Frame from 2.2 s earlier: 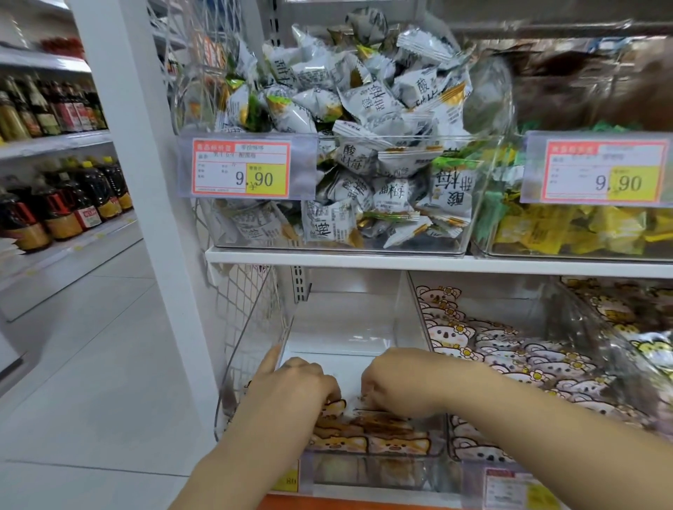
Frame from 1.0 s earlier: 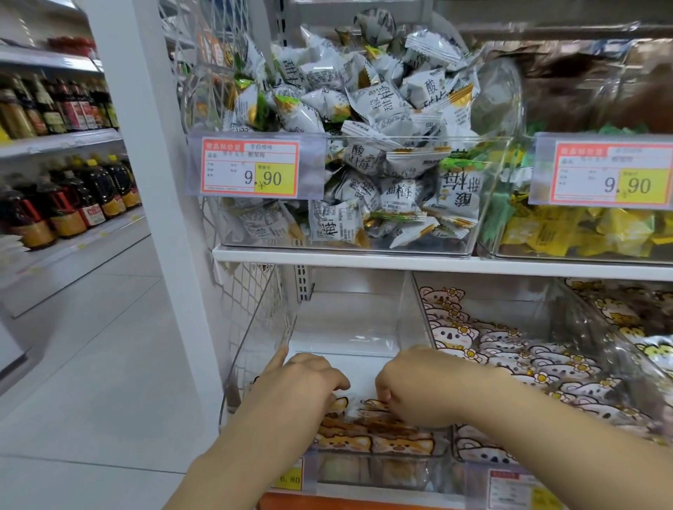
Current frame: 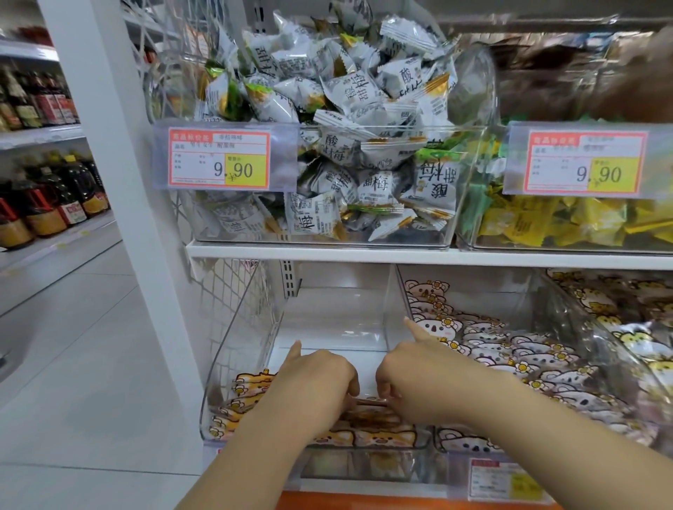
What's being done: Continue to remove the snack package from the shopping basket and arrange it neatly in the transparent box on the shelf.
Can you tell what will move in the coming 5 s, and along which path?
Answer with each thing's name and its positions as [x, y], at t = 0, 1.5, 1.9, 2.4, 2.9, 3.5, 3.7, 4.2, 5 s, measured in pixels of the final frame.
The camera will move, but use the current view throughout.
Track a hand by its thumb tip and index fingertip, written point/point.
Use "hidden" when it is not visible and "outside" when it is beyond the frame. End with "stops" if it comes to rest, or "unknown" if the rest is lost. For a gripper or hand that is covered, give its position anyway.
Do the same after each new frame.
left hand: [348, 389]/[357, 381] outside outside outside outside outside outside outside outside
right hand: [396, 382]/[391, 392] outside outside outside outside outside outside outside outside

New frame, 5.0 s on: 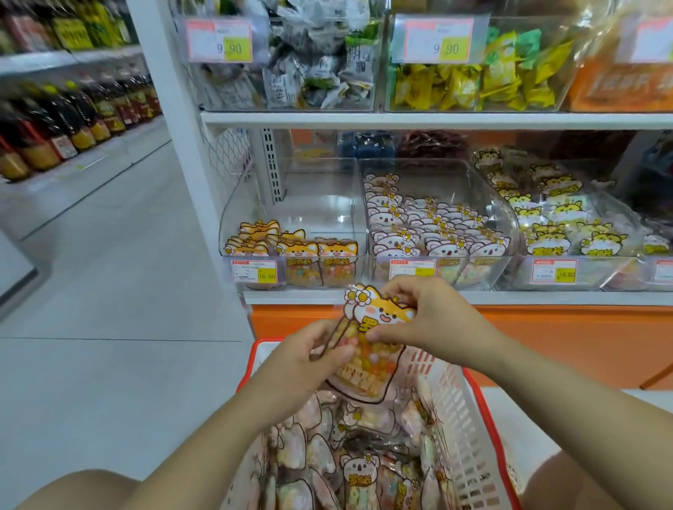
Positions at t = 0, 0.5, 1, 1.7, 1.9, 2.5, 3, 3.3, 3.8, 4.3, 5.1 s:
orange fox candy packet: [360, 339] [294, 233] [265, 201] [262, 230] [262, 230] [262, 232] [257, 223] stops
orange fox candy packet: [373, 347] [308, 233] [268, 203] [263, 233] [263, 233] [262, 235] [255, 228] stops
left hand: [351, 346]/[358, 330] [270, 250]/[271, 224] [269, 266]/[260, 239] [261, 263]/[259, 240] [261, 263]/[259, 240] [267, 276]/[264, 243] [256, 264]/[271, 249] [285, 396]/[302, 383] [281, 428]/[296, 410] [371, 438]/[366, 447] [378, 418]/[377, 434]
right hand: [363, 341]/[377, 311] [316, 237]/[318, 227] [278, 203]/[275, 199] [257, 220]/[254, 228] [254, 222]/[256, 232] [254, 209]/[261, 225] [284, 226]/[281, 220] [357, 392]/[353, 389] [387, 414]/[378, 376] [378, 426]/[391, 394] [383, 400]/[389, 412]

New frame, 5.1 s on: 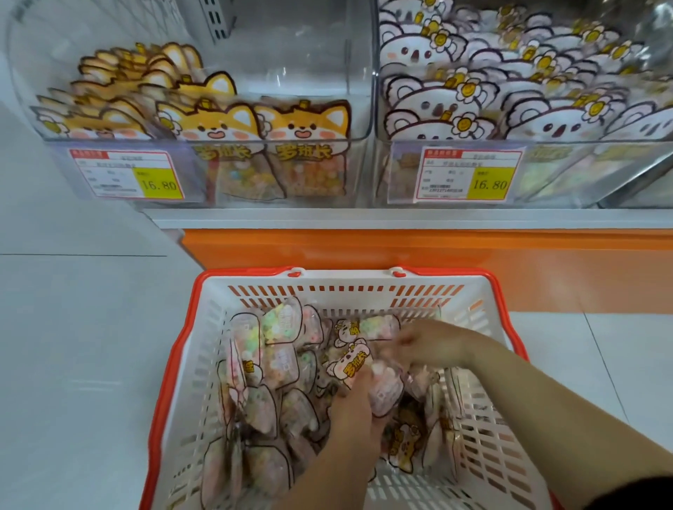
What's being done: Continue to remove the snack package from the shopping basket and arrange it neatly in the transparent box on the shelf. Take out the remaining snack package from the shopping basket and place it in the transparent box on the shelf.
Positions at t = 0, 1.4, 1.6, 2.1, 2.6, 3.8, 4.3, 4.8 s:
bunch of koala candy packets: [367, 375] [470, 477] [552, 476] hidden hidden hidden hidden hidden
left hand: [375, 370]/[372, 381] [378, 343]/[360, 329] [356, 295]/[391, 287] outside/[504, 296] [581, 416]/[511, 289] [666, 467]/[472, 216] [510, 448]/[480, 136] unknown
right hand: [383, 354]/[390, 366] [418, 391]/[434, 347] [456, 371]/[433, 323] [596, 313]/[470, 309] [519, 307]/[487, 254] outside/[588, 222] unknown

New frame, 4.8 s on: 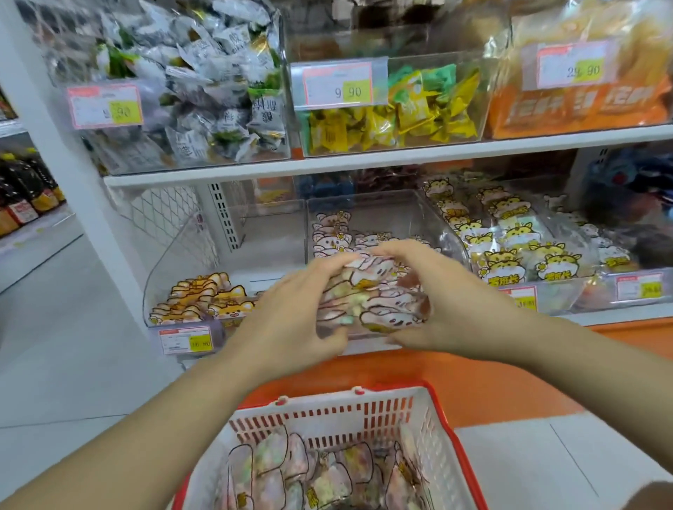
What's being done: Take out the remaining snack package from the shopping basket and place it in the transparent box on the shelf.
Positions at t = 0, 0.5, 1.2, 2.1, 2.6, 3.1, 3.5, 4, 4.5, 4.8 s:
bunch of koala candy packets: [371, 294] [396, 233] [392, 203] [370, 215] [392, 212] [394, 209] [394, 209] [389, 208] [392, 227] [397, 235]
left hand: [351, 335]/[367, 256] [380, 259]/[379, 191] [359, 228]/[366, 226] [362, 246]/[364, 247] [356, 243]/[359, 245] [355, 241]/[350, 247] [374, 234]/[364, 239] [351, 233]/[353, 230] [347, 239]/[349, 235] [355, 241]/[353, 240]
right hand: [388, 319]/[390, 302] [407, 261]/[399, 211] [401, 221]/[393, 182] [378, 231]/[366, 210] [399, 226]/[390, 197] [411, 204]/[399, 190] [406, 213]/[394, 186] [406, 197]/[398, 184] [406, 238]/[396, 216] [410, 235]/[403, 226]

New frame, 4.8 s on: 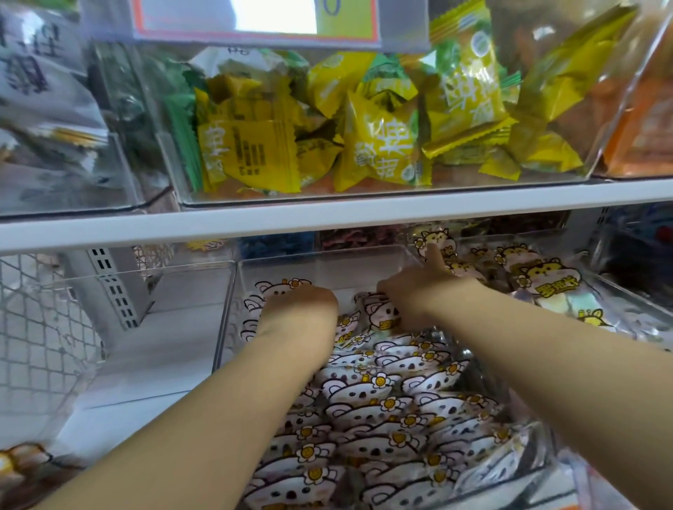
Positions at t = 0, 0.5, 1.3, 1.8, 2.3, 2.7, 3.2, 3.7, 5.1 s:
left hand: [319, 332]/[315, 328] [373, 293]/[381, 285] [368, 293]/[369, 278] [377, 319]/[376, 299] [362, 322]/[367, 305] [379, 374]/[391, 332] outside outside outside
right hand: [402, 316]/[388, 298] [423, 295]/[410, 304] [417, 308]/[386, 297] [431, 314]/[388, 307] [441, 318]/[379, 310] [433, 393]/[384, 361] outside outside outside

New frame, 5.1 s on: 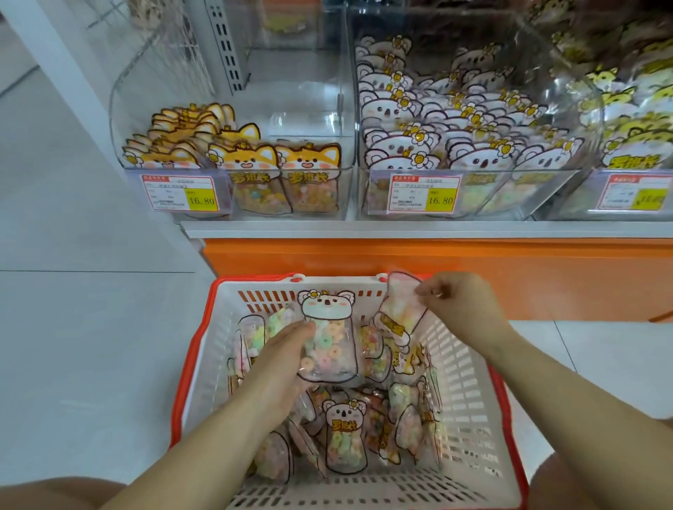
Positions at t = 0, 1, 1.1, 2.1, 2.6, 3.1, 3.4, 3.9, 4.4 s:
white koala candy packet: [327, 336] [339, 346] [345, 340] [375, 308] [432, 256] [468, 218] [544, 86] [482, 2] [453, 16]
white koala candy packet: [401, 309] [362, 288] [385, 267] [380, 315] [446, 268] [472, 240] [538, 105] [481, 17] [456, 26]
left hand: [312, 327]/[320, 323] [340, 315]/[360, 328] [338, 327]/[362, 335] [383, 305]/[382, 297] [449, 313]/[411, 230] [460, 279]/[466, 196] [485, 139]/[448, 28] [414, 63]/[417, 59] [454, 83]/[439, 97]
right hand: [423, 297]/[415, 293] [395, 306]/[402, 307] [415, 294]/[428, 296] [376, 320]/[372, 298] [446, 297]/[457, 224] [467, 295]/[453, 174] [514, 139]/[530, 59] [466, 22]/outside [437, 51]/[443, 28]

